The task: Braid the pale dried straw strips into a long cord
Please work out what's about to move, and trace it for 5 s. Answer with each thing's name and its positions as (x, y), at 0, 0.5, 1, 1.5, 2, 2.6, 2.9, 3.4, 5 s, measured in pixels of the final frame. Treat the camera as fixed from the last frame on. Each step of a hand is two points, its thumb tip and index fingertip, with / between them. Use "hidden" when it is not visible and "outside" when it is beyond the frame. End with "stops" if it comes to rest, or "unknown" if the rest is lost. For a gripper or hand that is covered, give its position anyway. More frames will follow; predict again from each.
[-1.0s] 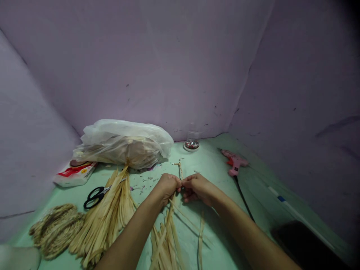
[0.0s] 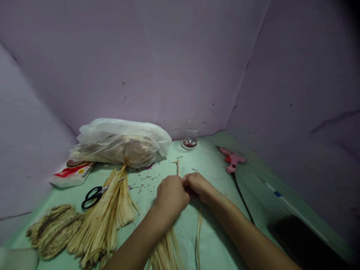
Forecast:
left hand: (184, 190)/(182, 192) (174, 182)/(176, 183) (177, 185)/(176, 188) (179, 180)/(176, 185) (180, 184)/(180, 185) (177, 184)/(177, 183) (175, 186)/(176, 187) (182, 192)/(183, 190) (179, 187)/(179, 187)

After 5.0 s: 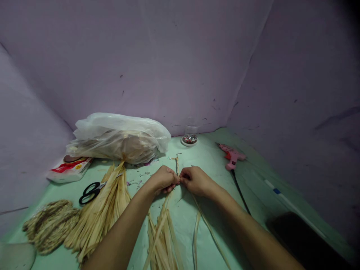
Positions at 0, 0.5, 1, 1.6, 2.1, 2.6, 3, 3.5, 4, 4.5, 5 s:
left hand: (178, 183)/(178, 184) (178, 182)/(175, 183) (176, 184)/(178, 182) (178, 183)/(178, 183) (174, 181)/(174, 184) (186, 199)/(189, 197) (183, 179)/(185, 180) (179, 182)/(180, 184) (178, 183)/(177, 185) (177, 182)/(176, 181) (179, 181)/(179, 181)
right hand: (183, 181)/(180, 182) (185, 185)/(184, 186) (174, 210)/(173, 212) (182, 180)/(180, 180) (180, 182)/(180, 181) (183, 181)/(182, 180) (183, 182)/(181, 180) (182, 183)/(181, 181) (185, 182)/(186, 182) (181, 191)/(178, 192) (184, 179)/(182, 183)

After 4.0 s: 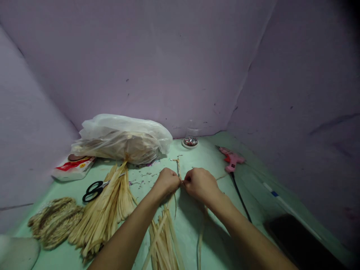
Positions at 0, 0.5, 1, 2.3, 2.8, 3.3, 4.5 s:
left hand: (180, 184)/(179, 186) (178, 182)/(177, 181) (180, 181)/(181, 182) (182, 180)/(180, 180) (180, 182)/(181, 182) (177, 184)/(180, 181) (179, 179)/(183, 176)
right hand: (187, 182)/(187, 182) (182, 191)/(180, 192) (185, 180)/(183, 183) (185, 180)/(184, 184) (183, 183)/(184, 184) (175, 198)/(172, 195) (179, 179)/(181, 185)

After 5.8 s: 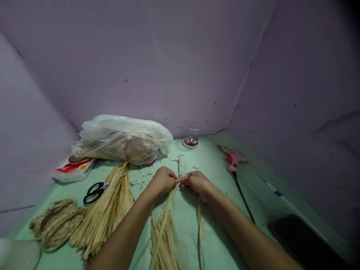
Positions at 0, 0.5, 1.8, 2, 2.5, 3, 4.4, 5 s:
left hand: (177, 184)/(181, 184) (189, 198)/(191, 193) (179, 185)/(181, 187) (181, 185)/(183, 187) (182, 185)/(184, 186) (179, 187)/(183, 184) (178, 183)/(178, 186) (194, 204)/(195, 201)

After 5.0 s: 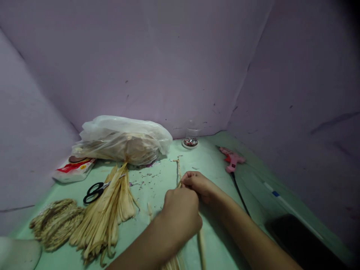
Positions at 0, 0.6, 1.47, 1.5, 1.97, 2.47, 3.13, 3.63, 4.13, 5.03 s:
left hand: (193, 204)/(193, 201) (175, 187)/(177, 189) unknown
right hand: (183, 184)/(183, 183) (182, 185)/(183, 185) (184, 186)/(182, 183) (184, 186)/(183, 183) (184, 184)/(184, 183) (185, 187)/(183, 187) (183, 190)/(184, 191) (184, 212)/(185, 216) (182, 185)/(182, 187) (184, 186)/(183, 185)

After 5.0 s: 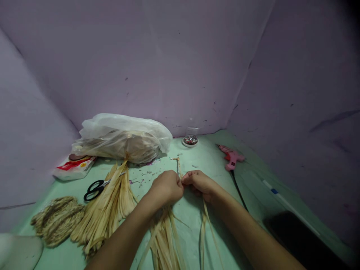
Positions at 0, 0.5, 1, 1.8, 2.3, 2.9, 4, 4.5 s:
left hand: (180, 191)/(179, 194) (175, 178)/(178, 177) (180, 184)/(183, 185) (180, 185)/(180, 185) (177, 183)/(176, 186) (151, 187)/(144, 192) (181, 183)/(184, 186) (179, 186)/(180, 188)

